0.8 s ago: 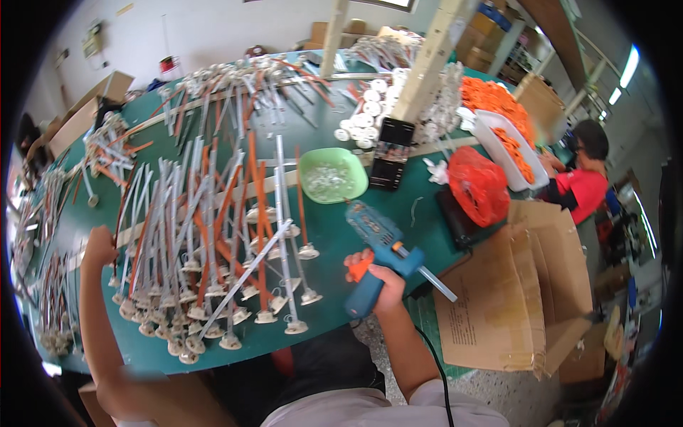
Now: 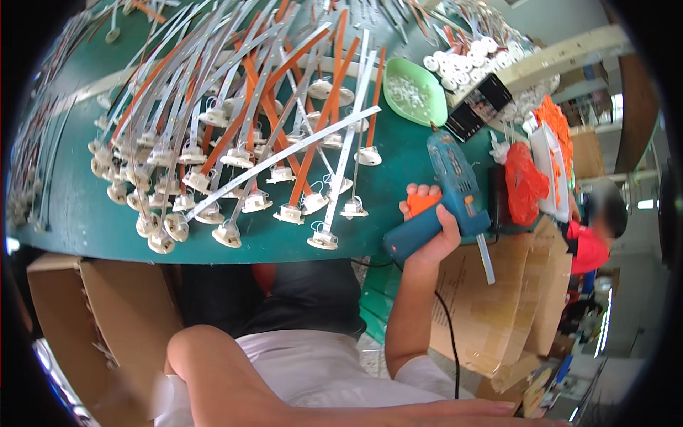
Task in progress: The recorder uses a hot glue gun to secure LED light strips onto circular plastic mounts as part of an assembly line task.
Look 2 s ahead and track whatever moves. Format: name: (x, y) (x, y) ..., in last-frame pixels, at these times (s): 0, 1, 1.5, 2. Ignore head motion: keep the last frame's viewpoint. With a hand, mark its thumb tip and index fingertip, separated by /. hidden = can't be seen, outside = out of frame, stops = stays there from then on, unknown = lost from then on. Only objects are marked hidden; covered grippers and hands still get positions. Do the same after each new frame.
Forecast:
blue hot glue gun: (459, 197) (458, 184) (455, 202) (442, 195)
right hand: (442, 211)/(433, 189) (452, 205)/(441, 186) (465, 203)/(437, 193) (472, 228)/(466, 231)

